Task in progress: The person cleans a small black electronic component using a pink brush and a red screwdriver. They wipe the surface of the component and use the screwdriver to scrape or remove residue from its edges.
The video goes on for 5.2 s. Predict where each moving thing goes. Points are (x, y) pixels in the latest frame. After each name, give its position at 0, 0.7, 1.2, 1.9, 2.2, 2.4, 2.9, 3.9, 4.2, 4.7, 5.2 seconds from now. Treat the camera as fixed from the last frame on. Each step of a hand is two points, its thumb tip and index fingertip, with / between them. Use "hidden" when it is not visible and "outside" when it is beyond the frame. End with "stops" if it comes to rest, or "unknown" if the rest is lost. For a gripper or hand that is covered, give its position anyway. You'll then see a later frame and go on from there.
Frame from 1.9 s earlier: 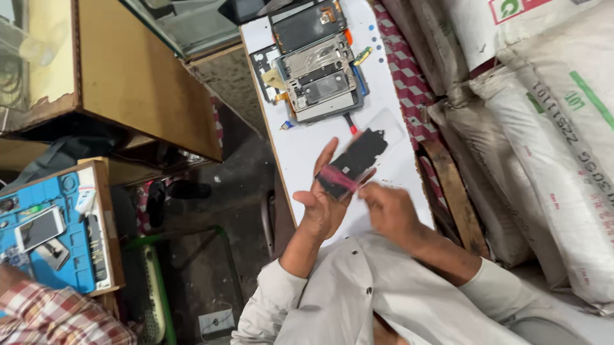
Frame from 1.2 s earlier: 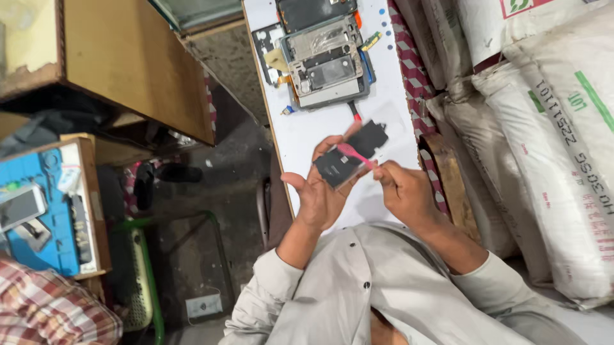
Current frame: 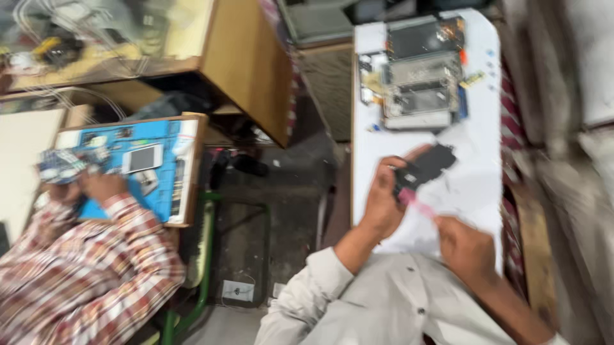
clear phone back panel with black patch: (427, 167) (429, 172) (430, 177) (440, 180) (444, 185) (436, 178) (439, 194) (441, 197) (443, 196) (419, 191) (424, 213)
pink toothbrush: (436, 218) (438, 211) (429, 231) (491, 198) (478, 220) (525, 200) (486, 210) (458, 209) (453, 208) (540, 191) (460, 205)
left hand: (382, 170)/(403, 166) (384, 177)/(413, 153) (387, 174)/(413, 152) (397, 179)/(424, 159) (399, 177)/(425, 161) (396, 179)/(421, 165) (408, 186)/(427, 179) (402, 191)/(430, 179) (405, 191)/(428, 180) (395, 185)/(404, 176) (410, 214)/(415, 184)
right hand: (445, 221)/(442, 217) (443, 219)/(442, 215) (439, 227)/(438, 226) (483, 209)/(480, 205) (482, 212)/(481, 212) (515, 203)/(515, 208) (494, 213)/(497, 211) (455, 212)/(458, 216) (455, 214)/(455, 214) (522, 204)/(510, 206) (459, 204)/(463, 211)

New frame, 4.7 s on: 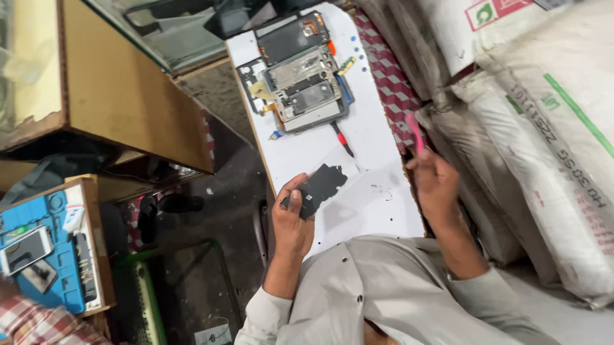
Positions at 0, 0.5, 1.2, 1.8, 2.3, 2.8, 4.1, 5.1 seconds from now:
clear phone back panel with black patch: (321, 187) (333, 206) (341, 212) (337, 208) (336, 207) (339, 210) (323, 223) (323, 226)
pink toothbrush: (420, 148) (361, 185) (356, 185) (359, 187) (357, 192) (359, 187) (345, 201) (357, 178)
left hand: (294, 192)/(306, 176) (320, 212)/(317, 181) (326, 202)/(317, 169) (327, 203)/(320, 169) (327, 200)/(319, 166) (331, 200)/(306, 160) (312, 197)/(323, 166) (307, 202)/(321, 163)
right hand: (412, 164)/(404, 169) (358, 185)/(366, 190) (354, 193)/(358, 193) (359, 189)/(370, 200) (355, 197)/(367, 206) (356, 194)/(363, 197) (346, 204)/(355, 206) (358, 192)/(360, 193)

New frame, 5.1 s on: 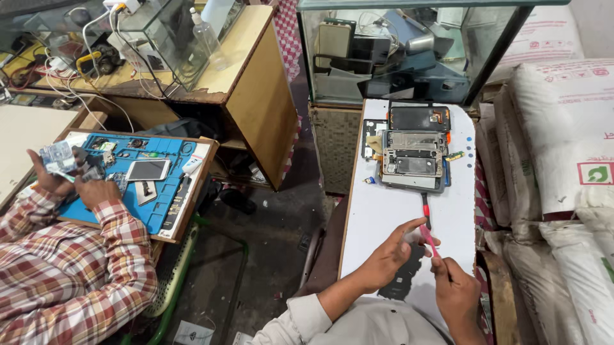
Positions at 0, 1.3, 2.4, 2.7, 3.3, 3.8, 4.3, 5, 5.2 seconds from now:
clear phone back panel with black patch: (405, 272) (420, 271) (418, 268) (423, 265) (427, 275) (426, 274) (432, 268) (429, 266) (420, 270)
pink toothbrush: (436, 253) (435, 267) (440, 268) (435, 275) (444, 281) (440, 274) (445, 272) (437, 268) (443, 263)
left hand: (407, 243)/(425, 219) (422, 260)/(444, 245) (416, 265)/(444, 250) (418, 266)/(443, 251) (439, 290)/(454, 267) (438, 288)/(452, 263) (435, 274)/(448, 254) (429, 268)/(445, 251) (428, 267)/(443, 250)
right hand: (432, 265)/(431, 267) (437, 266)/(433, 271) (438, 271)/(440, 260) (432, 273)/(436, 268) (435, 280)/(440, 273) (436, 276)/(441, 267) (438, 272)/(441, 266) (434, 268)/(436, 266) (440, 265)/(436, 262)

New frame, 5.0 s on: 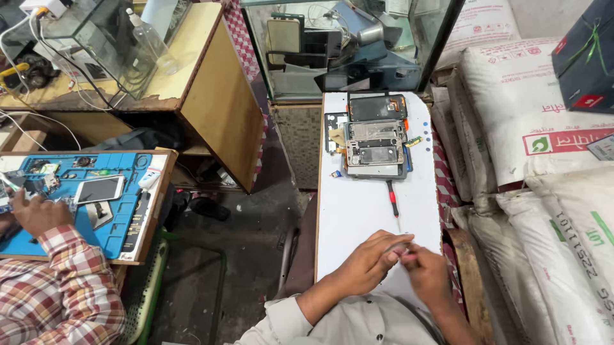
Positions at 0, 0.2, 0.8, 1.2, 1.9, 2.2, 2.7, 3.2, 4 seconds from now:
clear phone back panel with black patch: (396, 253) (388, 258) (395, 255) (397, 254) (394, 254) (398, 255) (390, 259) (386, 264) (381, 250)
pink toothbrush: (407, 252) (411, 246) (402, 259) (399, 258) (398, 254) (399, 264) (408, 255) (404, 252) (411, 251)
left hand: (396, 255)/(410, 235) (395, 254)/(408, 235) (396, 256)/(410, 238) (392, 252)/(408, 241) (390, 250)/(405, 238) (390, 252)/(405, 239) (388, 249)/(405, 237) (386, 249)/(405, 236) (366, 221)/(379, 223)
right hand: (404, 252)/(405, 250) (409, 249)/(405, 246) (395, 258)/(406, 260) (394, 256)/(401, 259) (401, 256)/(401, 255) (394, 258)/(401, 264) (403, 252)/(401, 250) (402, 252)/(400, 255) (407, 248)/(418, 259)

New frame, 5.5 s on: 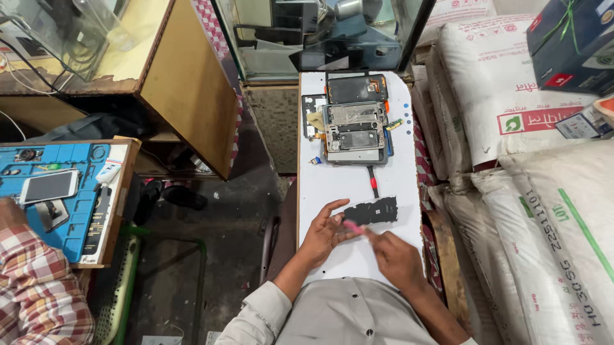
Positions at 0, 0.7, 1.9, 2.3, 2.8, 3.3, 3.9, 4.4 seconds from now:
clear phone back panel with black patch: (368, 212) (367, 222) (373, 228) (374, 228) (375, 224) (367, 215) (354, 212) (357, 215)
pink toothbrush: (369, 236) (412, 200) (404, 163) (403, 158) (404, 161) (405, 166) stops
left hand: (339, 214)/(347, 201) (338, 214)/(346, 204) (340, 217)/(350, 211) (342, 218)/(351, 211) (342, 217)/(352, 208) (337, 211)/(346, 200) (320, 207)/(331, 198) (323, 207)/(335, 201)
right hand: (380, 240)/(370, 224) (413, 218)/(415, 199) (404, 184)/(402, 169) (401, 176)/(399, 160) (401, 176)/(405, 162) (407, 197)/(410, 183) (376, 215)/(375, 191) (379, 220)/(390, 191)

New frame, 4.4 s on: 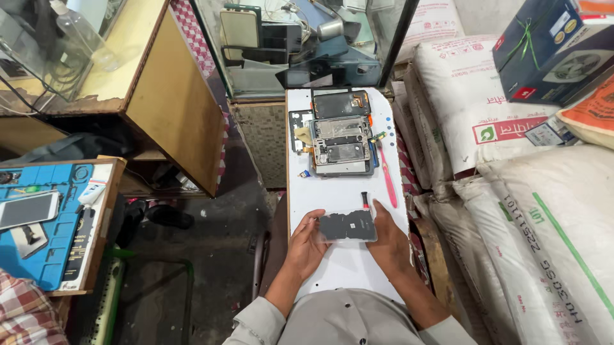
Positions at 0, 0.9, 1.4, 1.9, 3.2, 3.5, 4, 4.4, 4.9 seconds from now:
clear phone back panel with black patch: (345, 226) (359, 247) (354, 233) (352, 229) (353, 228) (353, 228) (354, 229) (351, 225) (348, 222)
red and black screwdriver: (365, 202) (416, 237) (373, 254) (384, 255) (372, 246) (368, 252) (368, 251) (372, 247) (389, 241)
left hand: (312, 219)/(323, 213) (330, 226)/(339, 215) (329, 225)/(332, 219) (326, 225)/(326, 218) (342, 244)/(337, 219) (342, 245)/(336, 219) (341, 244)/(337, 219) (336, 236)/(331, 215) (313, 223)/(314, 209)
right hand: (367, 230)/(376, 200) (406, 236)/(401, 233) (364, 252)/(359, 238) (371, 246)/(364, 244) (359, 239)/(357, 236) (358, 241)/(355, 239) (358, 240)/(355, 237) (360, 239)/(358, 235) (376, 233)/(375, 226)

